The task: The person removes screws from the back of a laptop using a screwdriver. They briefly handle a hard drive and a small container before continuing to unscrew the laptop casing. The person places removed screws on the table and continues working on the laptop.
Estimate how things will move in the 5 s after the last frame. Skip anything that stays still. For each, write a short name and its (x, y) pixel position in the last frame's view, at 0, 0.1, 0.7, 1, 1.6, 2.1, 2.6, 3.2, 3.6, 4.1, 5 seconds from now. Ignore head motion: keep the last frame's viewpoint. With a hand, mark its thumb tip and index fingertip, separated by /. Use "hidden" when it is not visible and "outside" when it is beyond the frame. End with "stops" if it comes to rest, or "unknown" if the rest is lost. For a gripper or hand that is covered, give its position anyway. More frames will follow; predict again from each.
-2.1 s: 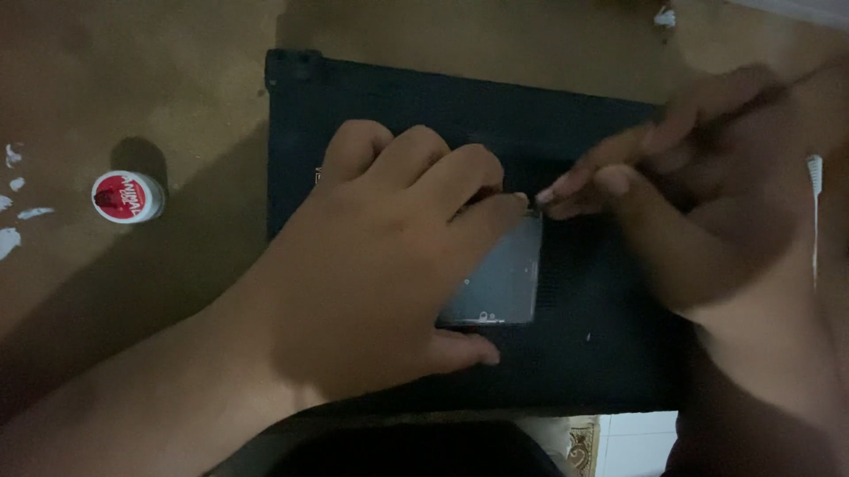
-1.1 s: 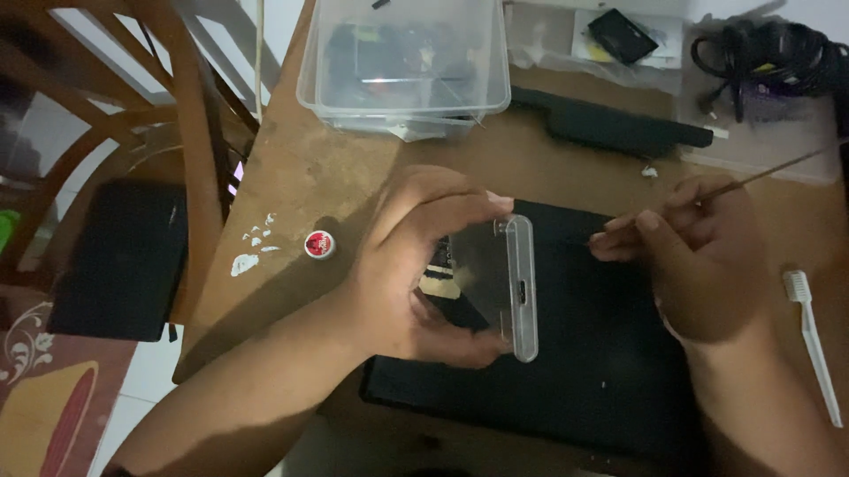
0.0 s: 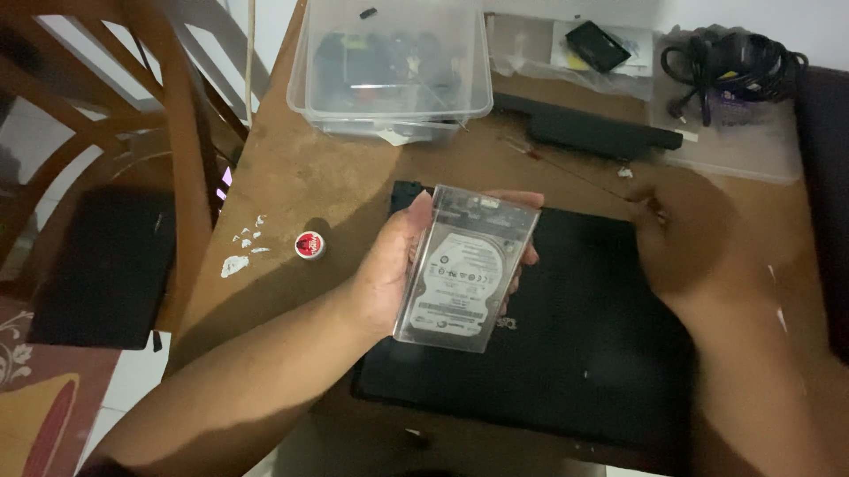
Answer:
hard drive in clear enclosure: (467, 270) (468, 272) (473, 246) (482, 255) (520, 299) (499, 318) (524, 260) (514, 277) (505, 282) (501, 271) (581, 80)
left hand: (420, 196)/(537, 203) (422, 196)/(538, 206) (432, 175)/(503, 179) (447, 187)/(521, 199) (508, 322)/(552, 291) (510, 253)/(536, 238) (511, 298)/(535, 217) (500, 273)/(543, 256) (493, 258)/(542, 273) (499, 261)/(533, 262) (507, 234)/(521, 194)
right hand: (643, 206)/(633, 199) (632, 205)/(618, 201) (621, 185)/(622, 182) (522, 280)/(534, 186) (506, 319)/(547, 307) (510, 327)/(523, 313) (543, 298)/(576, 247) (546, 281)/(598, 260) (545, 292)/(568, 261) (531, 280)/(567, 261) (583, 126)/(606, 46)

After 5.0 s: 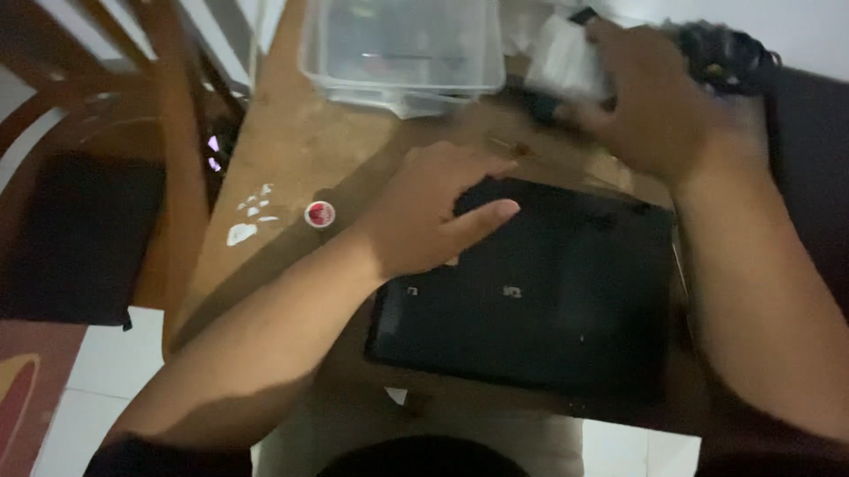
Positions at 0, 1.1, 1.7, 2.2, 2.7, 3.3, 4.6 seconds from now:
hard drive in clear enclosure: (568, 64) hidden hidden hidden hidden hidden (547, 93)
long screwdriver with clear and red handle: hidden (545, 164) hidden hidden outside (668, 236) (582, 248)
left hand: (511, 206)/(515, 171) (430, 191)/(480, 185) (454, 196)/(484, 198) (492, 256)/(508, 192) (482, 236)/(503, 193) (480, 223)/(498, 188) (562, 267)/(544, 282)
right hand: (568, 109)/(591, 31) (582, 187)/(581, 176) (745, 172)/(726, 170) unknown

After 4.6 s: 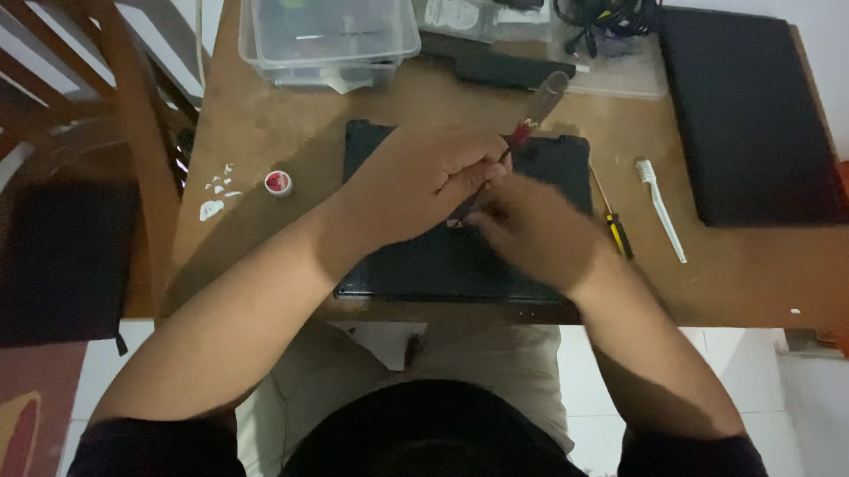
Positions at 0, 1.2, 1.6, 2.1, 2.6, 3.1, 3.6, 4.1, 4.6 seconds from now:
long screwdriver with clear and red handle: (507, 152) (520, 160) (520, 157) (509, 154) (513, 156) (530, 157) (516, 155) (515, 156) hidden
left hand: (491, 169)/(480, 186) (293, 203)/(268, 155) (418, 223)/(438, 173) (476, 209)/(462, 213) (467, 222)/(458, 224) (473, 220)/(462, 221) (466, 222)/(458, 228) (469, 225)/(465, 222) (467, 223)/(463, 219)
right hand: (481, 210)/(474, 202) (539, 103)/(574, 99) (542, 103)/(582, 100) (547, 121)/(545, 121) (537, 99)/(542, 124) (587, 106)/(588, 102) (573, 108)/(569, 149) (533, 116)/(535, 161) unknown

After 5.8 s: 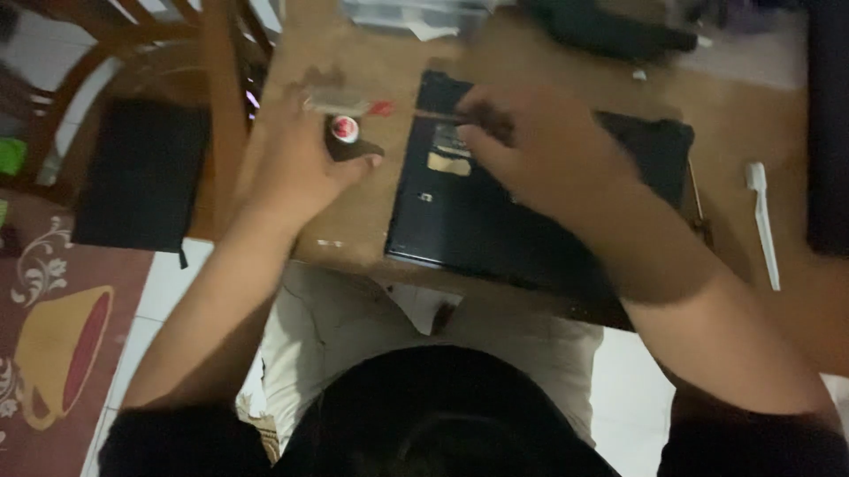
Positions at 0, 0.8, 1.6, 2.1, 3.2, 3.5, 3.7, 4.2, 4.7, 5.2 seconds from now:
long screwdriver with clear and red handle: (431, 115) (338, 153) (385, 102) (430, 153) (676, 148) (820, 252) outside outside (836, 72) (815, 72)
small clear jar: (346, 131) hidden (351, 132) (351, 124) (354, 108) stops
white jar lid with red label: (345, 129) (357, 134) (398, 91) (465, 120) (472, 116) stops
left hand: (383, 158)/(343, 83) (370, 164)/(338, 138) (366, 146)/(366, 118) (357, 137)/(359, 115) (330, 118)/(310, 60) (442, 235)/(456, 194) (498, 291)/(527, 265) (579, 290)/(607, 275) (565, 321)/(592, 293) (516, 370)/(575, 332)
right hand: (465, 134)/(468, 110) (361, 152)/(382, 145) (414, 108)/(398, 93) (469, 132)/(465, 105) (843, 97)/(760, 122) (767, 237)/(735, 246) (789, 229)/(769, 240) (712, 97)/(749, 82) (762, 73)/(785, 74) (735, 84)/(748, 91)

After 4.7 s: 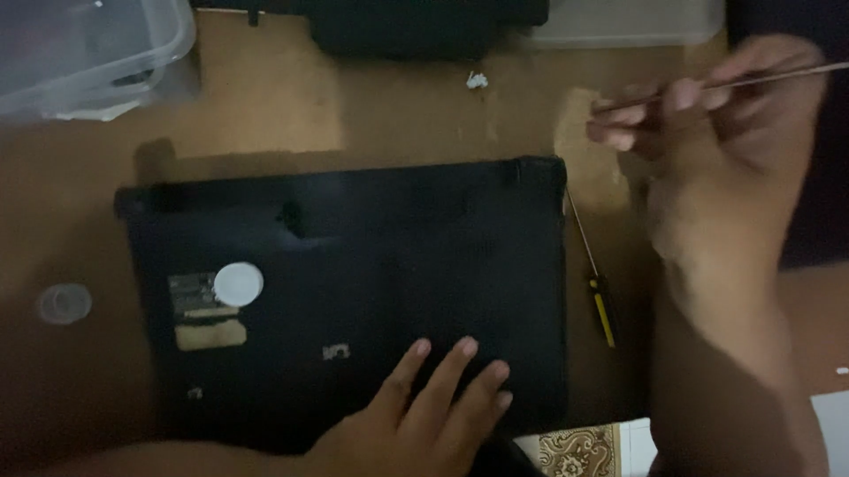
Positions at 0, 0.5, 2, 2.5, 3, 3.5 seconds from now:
long screwdriver with clear and red handle: (796, 73) (762, 84) outside outside outside (715, 5)
left hand: (478, 446)/(505, 396) (445, 476)/(501, 420) (477, 342)/(489, 289) (583, 68)/(606, 52) (554, 81)/(567, 86) (553, 132)/(530, 136)
right hand: (682, 73)/(715, 76) (641, 105)/(662, 113) (534, 97)/(537, 124) (606, 94)/(592, 61) unknown

